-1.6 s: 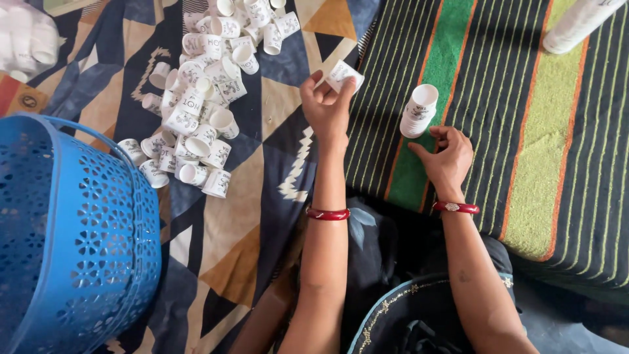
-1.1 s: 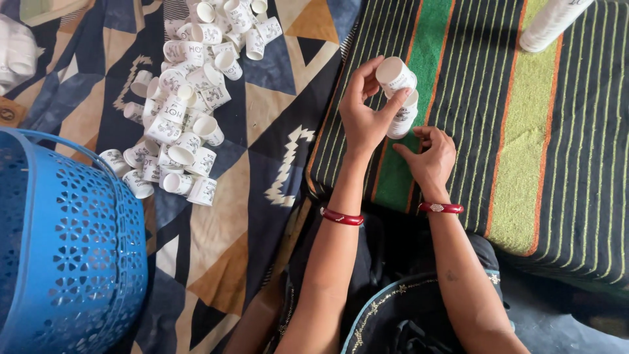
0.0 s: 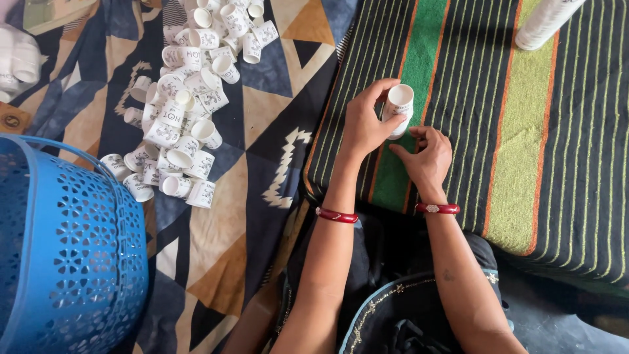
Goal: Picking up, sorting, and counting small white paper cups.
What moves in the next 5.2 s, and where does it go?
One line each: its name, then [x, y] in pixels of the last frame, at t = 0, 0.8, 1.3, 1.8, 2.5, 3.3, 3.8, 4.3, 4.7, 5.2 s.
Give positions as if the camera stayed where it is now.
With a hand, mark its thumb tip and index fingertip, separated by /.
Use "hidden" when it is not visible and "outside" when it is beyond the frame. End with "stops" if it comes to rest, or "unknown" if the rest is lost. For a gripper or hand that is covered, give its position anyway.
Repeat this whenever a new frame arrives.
white printed paper cup: [206, 134] [206, 134] [202, 131] [199, 128] [346, 60] [405, 84] [410, 92] [408, 98] stops
left hand: [405, 115]/[398, 80] [331, 81]/[316, 62] [232, 112]/[232, 112] [207, 140]/[217, 121] [347, 76]/[338, 51] [412, 100]/[394, 71] [414, 108]/[401, 77] [410, 114]/[400, 85] [409, 108]/[389, 72] [373, 33]/[357, 43]
right hand: [393, 149]/[412, 134] [396, 152]/[416, 140] [397, 153]/[417, 143] [403, 152]/[422, 143] [397, 148]/[418, 135] [398, 146]/[418, 128] [396, 146]/[417, 129] [396, 147]/[416, 129] [396, 147]/[417, 129] [400, 150]/[420, 137]

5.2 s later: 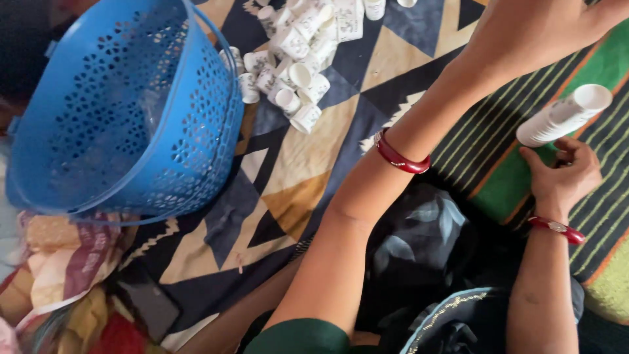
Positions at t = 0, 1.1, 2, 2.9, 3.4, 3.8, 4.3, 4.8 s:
white printed paper cup: [306, 118] [314, 110] [379, 102] [602, 71] [615, 85] [606, 95] [586, 103] [583, 102]
white printed paper cup: hidden hidden hidden hidden hidden hidden [419, 50] [410, 38]
left hand: [625, 3]/[585, 11] [322, 121]/[307, 109] [386, 112]/[373, 98] [613, 84]/[608, 45] [620, 99]/[628, 54] [610, 108]/[619, 66] [598, 114]/[601, 74] [433, 52]/[438, 42]
right hand: [523, 158]/[557, 154] [536, 162]/[565, 156] [538, 155]/[574, 150] [533, 153]/[570, 145] [535, 153]/[571, 143] [535, 153]/[570, 143] [530, 152]/[565, 142] [524, 152]/[559, 144]

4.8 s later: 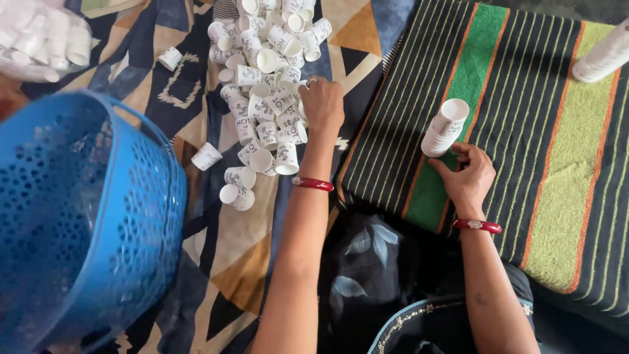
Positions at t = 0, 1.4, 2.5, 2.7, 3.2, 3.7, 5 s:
white printed paper cup: [307, 98] [391, 85] [459, 108] [455, 110] [450, 118] stops
left hand: [332, 103]/[333, 95] [400, 100]/[382, 75] [463, 127]/[455, 96] [459, 129]/[451, 100] [428, 124]/[415, 87] [311, 98]/[308, 90] [308, 136]/[288, 131]
right hand: [432, 163]/[455, 150] [435, 162]/[458, 149] [436, 162]/[459, 148] [436, 158]/[460, 147] [433, 161]/[457, 150] [433, 162]/[455, 152] [320, 164]/[332, 150]

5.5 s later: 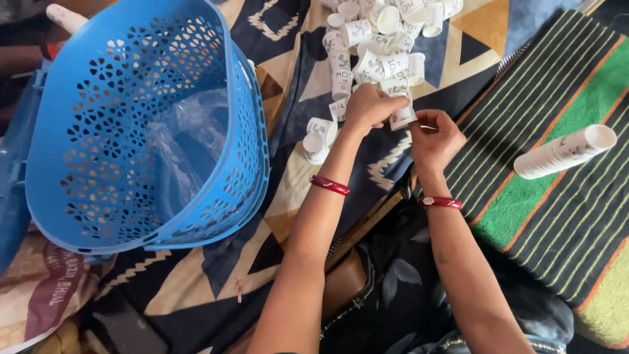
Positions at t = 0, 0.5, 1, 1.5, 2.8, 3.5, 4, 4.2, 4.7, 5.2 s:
white printed paper cup: [401, 114] [417, 118] [462, 118] [482, 134] [584, 132] stops
white printed paper cup: [395, 94] [406, 99] [380, 90] [408, 115] [408, 115] [392, 111] [382, 108] [382, 108] [430, 105] [616, 102]
left hand: [405, 99]/[388, 112] [407, 89]/[399, 99] [397, 116]/[390, 93] [485, 129]/[480, 131] [589, 146]/[597, 114] [426, 119]/[427, 101] [385, 119]/[366, 105] [384, 117]/[367, 105] [425, 114]/[415, 94] [593, 116]/[596, 82]
right hand: [412, 115]/[419, 113] [430, 121]/[436, 117] [473, 124]/[480, 126] [491, 144]/[499, 143] [518, 177]/[549, 171] [513, 176]/[542, 174] [514, 177]/[544, 175] [515, 177]/[544, 176] [516, 174]/[547, 171] [516, 177]/[547, 171]

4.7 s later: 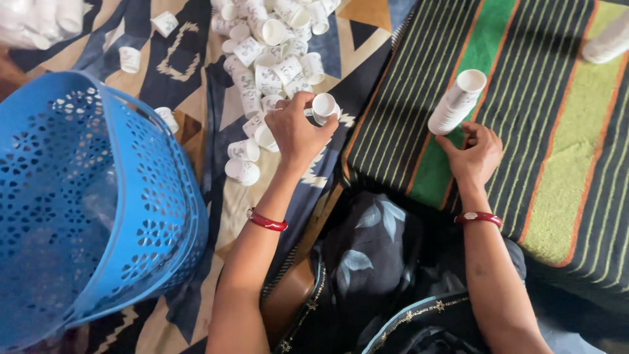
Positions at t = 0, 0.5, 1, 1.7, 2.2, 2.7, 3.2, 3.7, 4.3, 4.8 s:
white printed paper cup: [324, 108] [460, 62] [472, 81] [466, 85] [466, 85] [466, 85] [466, 85] [466, 85] hidden hidden
white printed paper cup: [303, 104] [303, 104] [303, 104] [303, 104] [303, 104] [298, 101] [366, 82] [452, 67] [459, 85] [455, 88]
left hand: [331, 115]/[315, 101] [457, 76]/[446, 48] [475, 95]/[464, 66] [437, 105]/[425, 71] [304, 124]/[301, 92] [299, 119]/[292, 94] [369, 93]/[359, 74] [459, 76]/[449, 45] [473, 94]/[478, 57] [465, 100]/[467, 65]

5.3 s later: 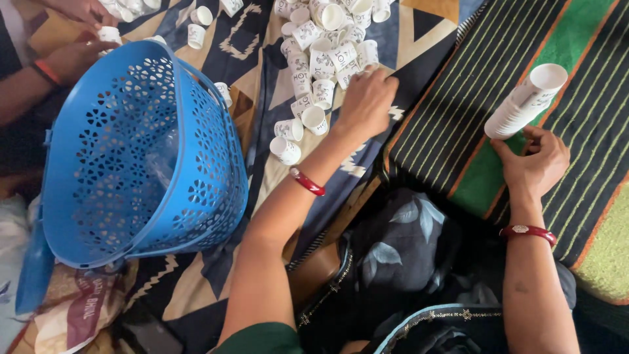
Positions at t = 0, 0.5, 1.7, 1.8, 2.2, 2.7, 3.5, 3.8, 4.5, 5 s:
white printed paper cup: [314, 120] hidden [555, 51] [549, 59] [536, 73] [556, 73] [556, 73] [556, 73] hidden hidden
white printed paper cup: hidden hidden [328, 87] [328, 87] [328, 87] [328, 87] [303, 78] [330, 75] [562, 52] [548, 79]
left hand: [381, 106]/[388, 91] [325, 117]/[330, 115] [570, 72]/[564, 34] [565, 78]/[561, 37] [550, 90]/[550, 48] [415, 94]/[407, 70] [309, 102]/[305, 80] [331, 93]/[320, 66] [569, 65]/[562, 27] [557, 93]/[562, 53]
right hand: [495, 146]/[524, 139] [494, 146]/[523, 138] [498, 138]/[530, 126] [498, 138]/[530, 126] [494, 136]/[525, 126] [506, 144]/[531, 137] [504, 148]/[530, 141] [498, 142]/[530, 135] stops

